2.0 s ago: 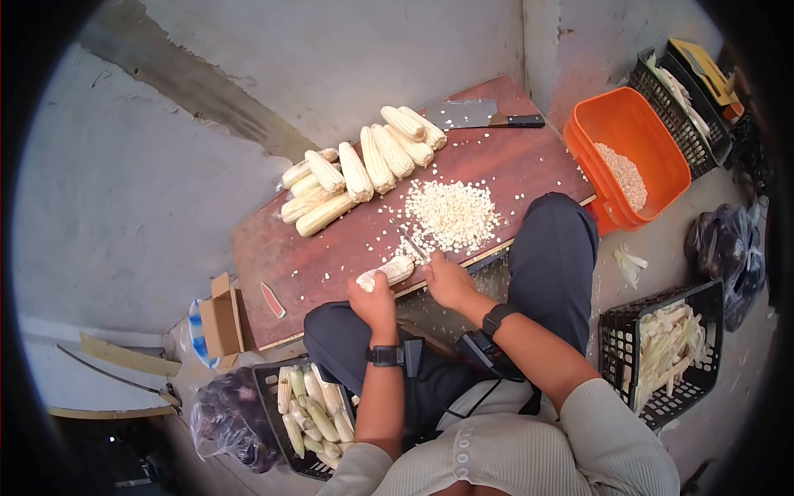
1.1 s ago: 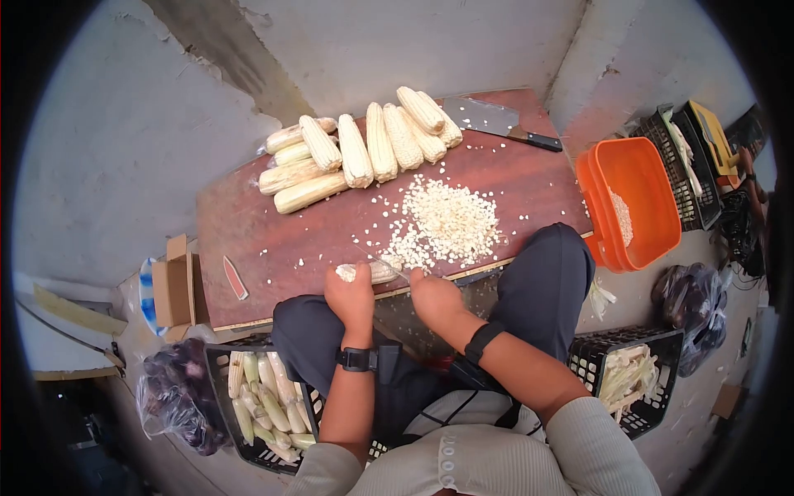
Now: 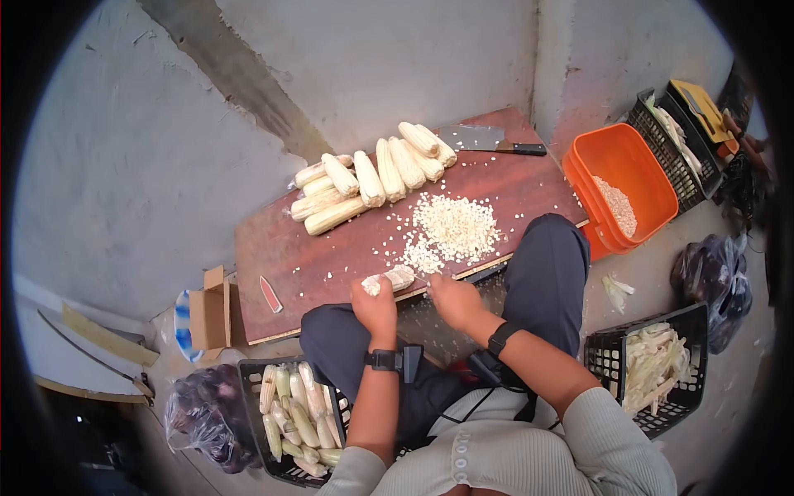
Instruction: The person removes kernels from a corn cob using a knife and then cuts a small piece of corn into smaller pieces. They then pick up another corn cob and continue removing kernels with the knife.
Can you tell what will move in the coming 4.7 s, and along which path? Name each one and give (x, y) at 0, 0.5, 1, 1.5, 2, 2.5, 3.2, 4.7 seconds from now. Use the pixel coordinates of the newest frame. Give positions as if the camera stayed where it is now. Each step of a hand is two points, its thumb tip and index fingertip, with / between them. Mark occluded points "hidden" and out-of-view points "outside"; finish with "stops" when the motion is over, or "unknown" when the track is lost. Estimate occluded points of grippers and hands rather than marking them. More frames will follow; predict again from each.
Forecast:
small kitchen knife: (421, 278) (417, 279) (403, 264) (411, 250) (415, 279) (397, 260) (420, 252) (420, 269)
left hand: (383, 278)/(370, 282) (393, 281)/(379, 281) (404, 276)/(390, 277) (378, 280)/(370, 281) (377, 277)/(369, 280) (381, 277)/(367, 277) (373, 279)/(365, 281) (375, 269)/(366, 274)
right hand: (437, 292)/(440, 286) (443, 295)/(446, 292) (424, 281)/(427, 278) (421, 267)/(431, 265) (439, 301)/(440, 296) (420, 281)/(424, 279) (428, 270)/(439, 268) (428, 289)/(437, 286)

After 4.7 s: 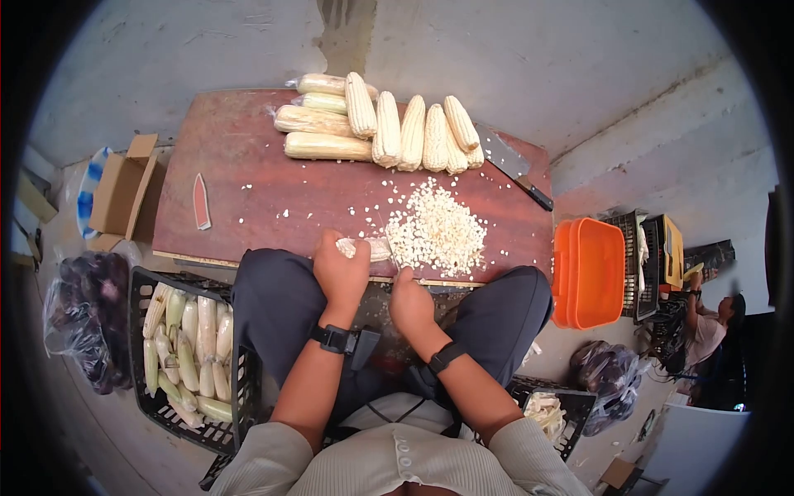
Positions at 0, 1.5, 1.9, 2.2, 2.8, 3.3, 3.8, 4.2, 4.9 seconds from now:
partly stripped corn cob: (366, 249) (370, 262) (377, 252) (383, 256) (381, 254) (380, 249) (383, 248) (375, 251) (382, 253)
small kitchen knife: (395, 257) (395, 253) (398, 252) (399, 249) (387, 260) (387, 257) (375, 245) (372, 229) (393, 268)
left hand: (359, 243)/(343, 241) (384, 270)/(359, 248) (384, 255)/(365, 238) (371, 244)/(368, 244) (364, 243)/(361, 241) (366, 244)/(359, 232) (369, 245)/(359, 233) (376, 252)/(365, 240) (372, 242)/(360, 235)
right hand: (394, 283)/(404, 283) (406, 290)/(414, 285) (415, 288)/(418, 278) (412, 287)/(416, 278) (404, 300)/(414, 292) (405, 296)/(416, 294) (397, 284)/(405, 281) (387, 269)/(396, 265) (414, 308)/(417, 304)

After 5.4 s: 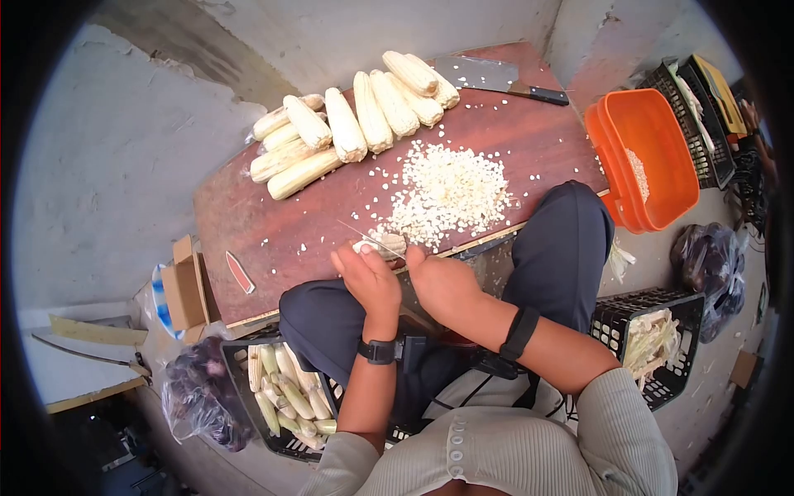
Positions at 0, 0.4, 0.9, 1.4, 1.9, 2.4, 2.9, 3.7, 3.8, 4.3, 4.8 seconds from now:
small kitchen knife: (378, 243) (374, 233) (394, 259) (390, 254) (373, 239) (379, 222) (399, 262) (375, 233) (377, 232) (401, 242) (410, 265)
left hand: (365, 248)/(357, 244) (383, 251)/(372, 244) (358, 251)/(353, 250) (368, 244)/(354, 249) (368, 236)/(358, 243) (374, 249)/(362, 251) (369, 250)/(353, 248) (387, 240)/(371, 245) (382, 237)/(368, 245) (377, 245)/(363, 254) (380, 242)/(369, 258)
right hand: (418, 270)/(421, 261) (408, 260)/(414, 254) (428, 282)/(431, 272) (422, 274)/(426, 267) (408, 260)/(415, 254) (403, 254)/(409, 246) (433, 289)/(437, 283) (404, 256)/(411, 254) (406, 256)/(412, 252) (423, 268)/(433, 263) (439, 290)/(444, 284)

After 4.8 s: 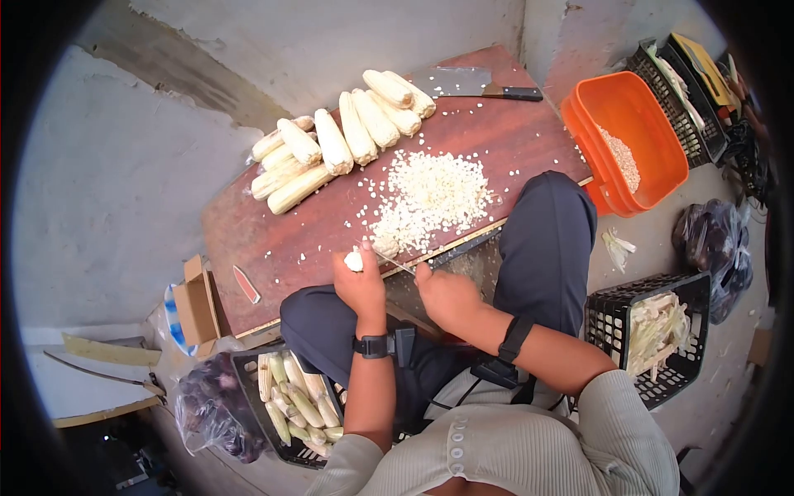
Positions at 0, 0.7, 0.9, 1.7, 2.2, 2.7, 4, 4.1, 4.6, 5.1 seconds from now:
small kitchen knife: (396, 263) (367, 242) (374, 239) (387, 253) (374, 243) (372, 234) (380, 241) (377, 240) (373, 233) (394, 260)
left hand: (366, 243)/(358, 259) (365, 240)/(357, 253) (367, 244)/(359, 257) (352, 241)/(352, 253) (363, 241)/(354, 251) (365, 247)/(357, 256) (352, 236)/(348, 246) (351, 236)/(346, 245) (356, 245)/(352, 254) (352, 251)/(351, 260)
right hand: (425, 285)/(429, 279) (397, 258)/(401, 253) (401, 255)/(406, 250) (422, 271)/(425, 267) (404, 257)/(408, 253) (401, 250)/(405, 244) (412, 255)/(418, 254) (410, 254)/(415, 252) (401, 254)/(402, 245) (427, 278)/(429, 272)

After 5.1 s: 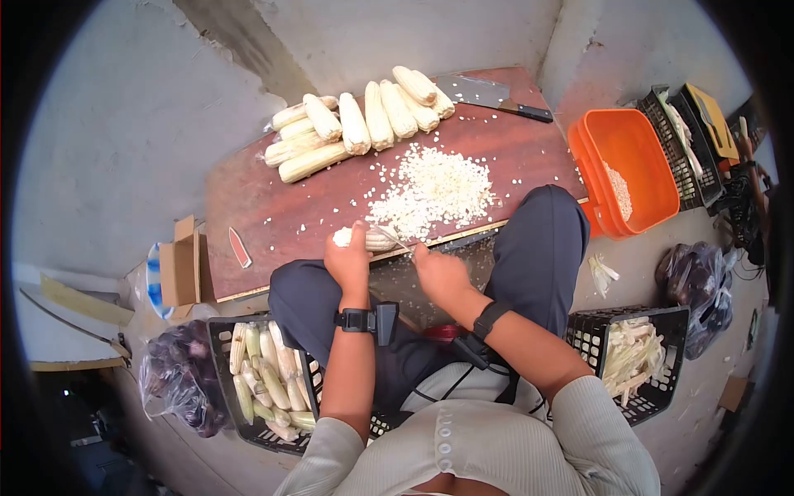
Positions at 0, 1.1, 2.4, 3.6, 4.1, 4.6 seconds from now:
partly stripped corn cob: (367, 238) (372, 235) (318, 234) (348, 226) (357, 222) (377, 221)
small kitchen knife: (396, 241) (394, 208) (369, 229) (407, 230) (426, 198) (401, 212)
left hand: (358, 224)/(354, 234) (360, 226)/(356, 229) (296, 242)/(298, 239) (336, 224)/(329, 223) (350, 222)/(338, 217) (376, 225)/(358, 213)
right hand: (424, 263)/(426, 258) (410, 229)/(416, 225) (384, 245)/(394, 243) (429, 246)/(437, 243) (445, 220)/(456, 222) (421, 238)/(429, 234)

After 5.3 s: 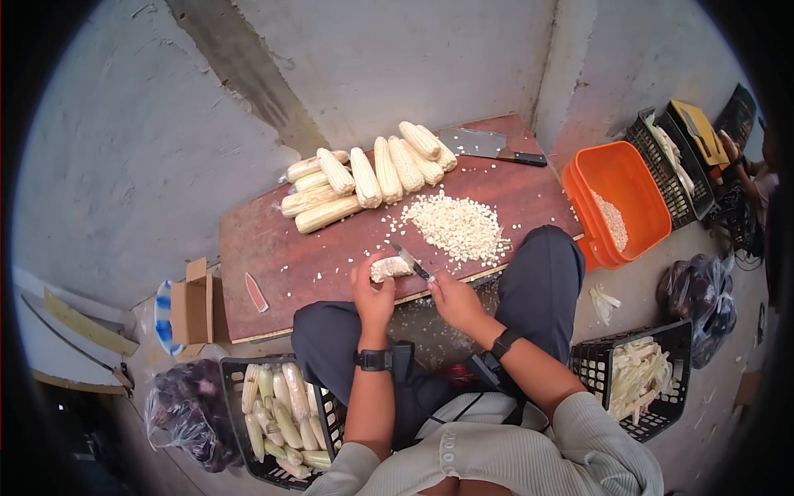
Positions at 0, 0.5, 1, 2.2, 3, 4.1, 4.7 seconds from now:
small kitchen knife: (414, 264) (410, 265) (411, 273) (385, 249) (403, 273) (381, 257) (404, 282)
left hand: (393, 275)/(378, 258) (393, 273)/(379, 260) (397, 270)/(382, 258) (393, 267)/(380, 260) (393, 276)/(379, 266) (384, 268)/(373, 264) (402, 285)/(388, 273)
right hand: (432, 286)/(439, 284) (429, 289)/(435, 284) (422, 289)/(431, 286) (404, 268)/(414, 265) (431, 296)/(436, 293) (410, 276)/(413, 269) (437, 310)/(437, 303)

